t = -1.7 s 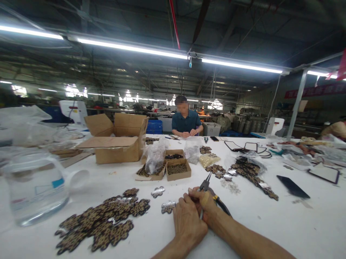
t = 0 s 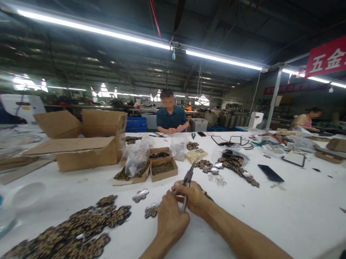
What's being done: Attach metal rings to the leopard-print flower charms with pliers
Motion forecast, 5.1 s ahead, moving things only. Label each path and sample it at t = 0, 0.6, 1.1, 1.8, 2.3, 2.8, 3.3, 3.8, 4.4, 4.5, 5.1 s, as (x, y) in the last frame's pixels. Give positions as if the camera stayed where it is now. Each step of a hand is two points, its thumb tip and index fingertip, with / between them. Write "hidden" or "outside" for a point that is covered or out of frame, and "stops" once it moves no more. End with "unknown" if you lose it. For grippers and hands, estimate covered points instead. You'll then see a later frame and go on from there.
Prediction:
grey long-nose pliers: (187, 180) (179, 178) (159, 163) (149, 167) (150, 169) (175, 178) (181, 182) (181, 182) (180, 179) stops
leopard-print flower charm: (152, 211) (152, 211) (152, 211) (150, 228) (149, 217) (204, 176) (207, 175) (204, 175) stops
left hand: (179, 213)/(175, 194) (165, 207)/(164, 188) (149, 197)/(144, 178) (137, 200)/(132, 182) (136, 201)/(132, 182) (154, 206)/(158, 181) (157, 207)/(164, 181) (157, 204)/(164, 180) stops
right hand: (179, 186)/(178, 188) (212, 174)/(217, 171) (188, 184)/(190, 181) (145, 234)/(151, 220) (151, 225)/(151, 212) (199, 173)/(199, 173) (203, 172)/(203, 170) (204, 173)/(202, 170) (203, 177)/(202, 170) (202, 176)/(201, 170) (202, 173)/(201, 170)

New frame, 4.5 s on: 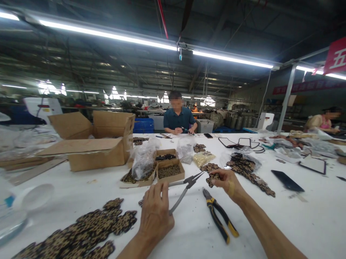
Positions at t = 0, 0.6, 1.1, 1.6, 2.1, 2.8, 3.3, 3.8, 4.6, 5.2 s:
grey long-nose pliers: (188, 183) (187, 183) (188, 185) (189, 186) (189, 185) (191, 188) (193, 190) (192, 190) (188, 191) (159, 209)
leopard-print flower charm: (213, 180) (212, 181) (211, 183) (212, 183) (212, 183) (216, 186) (217, 191) (218, 191) (221, 189) (196, 212)
left hand: (163, 209)/(170, 183) (162, 209)/(170, 183) (162, 208)/(170, 183) (162, 208)/(170, 182) (163, 208)/(169, 183) (164, 206)/(173, 183) (165, 205)/(177, 181) (165, 204)/(175, 200) (159, 209)/(173, 183) (181, 211)/(175, 199)
right hand: (212, 182)/(211, 175) (212, 178)/(210, 175) (212, 179)/(210, 175) (212, 179)/(209, 175) (212, 178)/(209, 174) (213, 183)/(208, 176) (211, 182)/(209, 181) (212, 184)/(210, 183) (215, 185)/(213, 183) (193, 200)/(192, 198)

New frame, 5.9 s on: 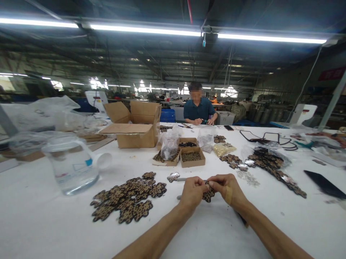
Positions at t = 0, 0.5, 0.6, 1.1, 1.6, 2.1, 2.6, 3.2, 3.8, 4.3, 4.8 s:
leopard-print flower charm: (208, 192) (209, 192) (208, 193) (205, 195) (205, 190) (202, 184) (203, 184) (198, 184) (196, 191) (196, 200) (197, 190)
left hand: (210, 187)/(206, 188) (212, 188)/(206, 188) (212, 188)/(206, 187) (211, 186)/(211, 187) (211, 182)/(208, 184) (210, 177)/(207, 180) (211, 177)/(207, 179) (205, 176)/(203, 179) (203, 183)/(201, 184) (204, 192)/(203, 190) (201, 184)/(201, 185)
right hand: (210, 184)/(207, 183) (213, 184)/(213, 184) (214, 184)/(213, 185) (213, 186)/(211, 185) (236, 165)/(236, 165) unknown

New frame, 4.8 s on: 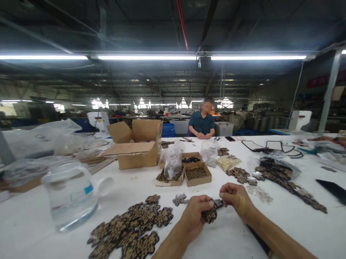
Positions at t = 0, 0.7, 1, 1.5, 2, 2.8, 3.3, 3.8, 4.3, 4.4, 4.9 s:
leopard-print flower charm: (210, 214) (208, 214) (207, 214) (210, 207) (210, 208) (211, 215) (211, 215) (214, 215) stops
left hand: (214, 206)/(213, 208) (212, 205)/(212, 207) (212, 205)/(212, 206) (215, 197)/(215, 202) (214, 198)/(214, 203) (218, 206)/(215, 208) (218, 207)/(217, 208) (219, 210)/(218, 212) (221, 216)/(221, 219) (221, 216)/(221, 219) (221, 211)/(220, 211)
right hand: (219, 194)/(220, 193) (216, 201)/(216, 200) (215, 203)/(215, 202) (217, 199)/(216, 197) (217, 199)/(216, 197) (221, 202)/(219, 199) (220, 205)/(219, 203) (222, 208)/(219, 206) (225, 212)/(221, 211) stops

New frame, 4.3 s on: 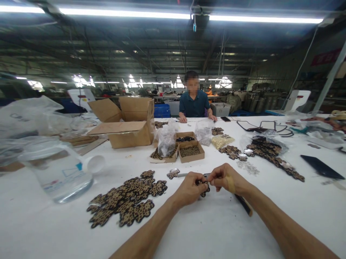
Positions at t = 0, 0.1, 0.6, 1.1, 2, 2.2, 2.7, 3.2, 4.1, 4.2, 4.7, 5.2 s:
yellow and black pliers: (243, 204) (243, 204) (243, 204) (243, 204) (243, 204) (243, 204) (238, 188) (233, 176) (216, 169) (213, 167) (216, 166) (214, 171)
leopard-print flower charm: (204, 189) (204, 188) (202, 188) (199, 188) (198, 189) (198, 190) (194, 180) (189, 180) (188, 178) (190, 179) (194, 182) (198, 186)
left hand: (208, 187)/(208, 189) (208, 187)/(208, 189) (208, 183)/(207, 183) (207, 183)/(205, 183) (205, 185)/(202, 186) (205, 184)/(202, 185) (200, 172)/(198, 174) (194, 173)/(192, 174) (193, 171)/(193, 173) (195, 173)/(195, 176) (199, 175)/(197, 178) (204, 182)/(203, 182)
right hand: (212, 184)/(209, 183) (213, 183)/(209, 183) (212, 183)/(208, 182) (209, 181)/(209, 182) (210, 185)/(210, 187) (209, 182)/(209, 185) (230, 186)/(237, 176) (228, 171)/(229, 175) (210, 171)/(209, 170) (209, 174)/(209, 173) (210, 174)/(210, 171) (209, 179)/(210, 176)

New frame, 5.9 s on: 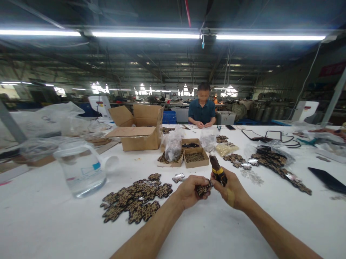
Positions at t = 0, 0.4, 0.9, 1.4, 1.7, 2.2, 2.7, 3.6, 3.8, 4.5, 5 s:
leopard-print flower charm: (203, 189) (203, 189) (202, 189) (201, 185) (194, 176) (192, 173) (190, 171) (191, 172) stops
left hand: (208, 184)/(209, 185) (208, 184)/(209, 185) (207, 182)/(209, 183) (206, 179)/(205, 181) (198, 170)/(198, 170) (197, 166)/(197, 166) (197, 167)/(198, 167) (199, 169)/(202, 168) (199, 169)/(202, 168) (200, 172)/(202, 173) (198, 172)/(200, 172)
right hand: (213, 182)/(214, 179) (213, 181)/(214, 179) (213, 181)/(214, 179) (214, 178)/(214, 177) (219, 175)/(217, 165) (220, 181)/(214, 162) (222, 184)/(214, 161) (228, 179)/(214, 159) (228, 179)/(215, 159) (229, 177)/(215, 160) (226, 176)/(216, 164)

